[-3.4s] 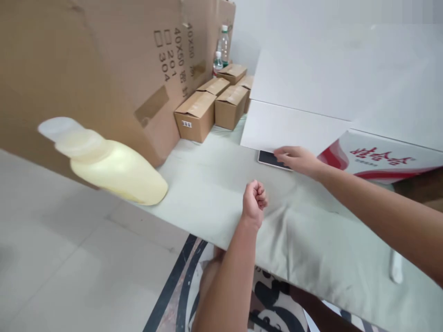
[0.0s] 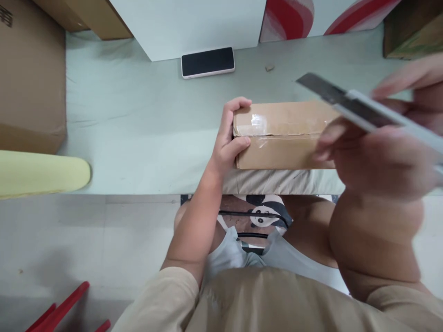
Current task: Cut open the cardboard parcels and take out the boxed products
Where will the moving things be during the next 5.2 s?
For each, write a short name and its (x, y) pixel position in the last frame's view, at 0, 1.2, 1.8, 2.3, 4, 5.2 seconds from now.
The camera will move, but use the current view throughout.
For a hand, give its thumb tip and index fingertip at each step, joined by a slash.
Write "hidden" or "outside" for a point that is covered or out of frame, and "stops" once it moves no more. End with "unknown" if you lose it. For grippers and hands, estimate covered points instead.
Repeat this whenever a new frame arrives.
taped cardboard parcel with barcode label: (285, 136) (290, 131) (302, 133) (295, 130) (299, 145) (302, 129)
white utility knife: hidden (341, 157) hidden hidden (355, 149) (355, 149)
left hand: (249, 129)/(245, 107) (250, 140)/(251, 104) (242, 136)/(247, 98) (247, 126)/(243, 89) (325, 144)/(340, 151) unknown

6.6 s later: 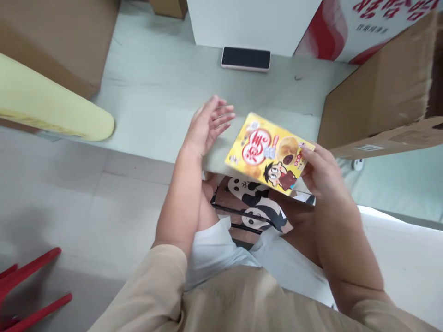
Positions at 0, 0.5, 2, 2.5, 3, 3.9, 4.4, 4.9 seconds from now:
taped cardboard parcel with barcode label: (388, 97) (388, 97) (388, 97) (388, 97) (388, 97) outside outside outside
yellow snack box: (271, 154) (292, 20) (439, 120) outside outside outside outside hidden
left hand: (223, 103)/(232, 112) (280, 32)/(266, 62) (288, 104)/(263, 124) (284, 99)/(263, 119) (278, 91)/(258, 116) (277, 87)/(254, 117) (279, 89)/(256, 115) (281, 88)/(259, 113)
right hand: (295, 149)/(288, 149) (296, 51)/(295, 53) (384, 141)/(407, 131) unknown

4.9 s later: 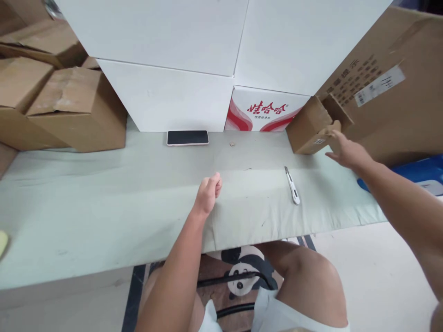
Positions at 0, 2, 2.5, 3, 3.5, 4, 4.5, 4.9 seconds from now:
taped cardboard parcel with barcode label: (315, 125) (311, 141) stops
plain taped cardboard parcel: (80, 110) (226, 192) (240, 189) (241, 193) (241, 194) (243, 192) (250, 191) (247, 190)
white utility knife: (293, 186) (288, 189) (301, 190) (256, 215) (231, 235) (252, 226) (312, 180) hidden
left hand: (221, 172)/(210, 191) (185, 184)/(188, 164) (206, 193)/(202, 162) (207, 186)/(208, 168) (207, 191)/(210, 171) (210, 189)/(207, 169) (211, 195)/(207, 166) (214, 185)/(196, 178)
right hand: (323, 152)/(328, 133) (280, 193)/(286, 181) (299, 193)/(302, 180) (285, 201)/(275, 192) (238, 211)/(238, 213) (245, 204)/(245, 207) (306, 177)/(294, 165) (278, 184)/(277, 177)

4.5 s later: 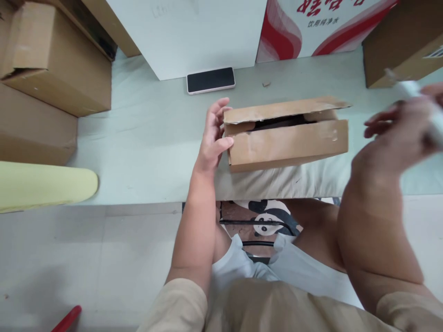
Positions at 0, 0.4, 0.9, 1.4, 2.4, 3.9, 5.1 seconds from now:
plain taped cardboard parcel: (285, 135) (273, 137) (283, 142) (282, 136) (293, 141) (288, 139) (297, 115)
white utility knife: (419, 100) hidden hidden hidden hidden hidden (314, 162)
white product box: hidden hidden (285, 141) (285, 141) hidden (285, 130) outside
left hand: (234, 137)/(229, 105) (237, 124)/(216, 121) (234, 117)/(229, 133) (218, 132)/(221, 144) (229, 138)/(239, 147) (230, 128)/(240, 138) (237, 146)/(258, 123)
right hand: (395, 104)/(370, 90) (324, 133)/(324, 123) (343, 143)/(314, 138) (390, 141)/(334, 144) unknown

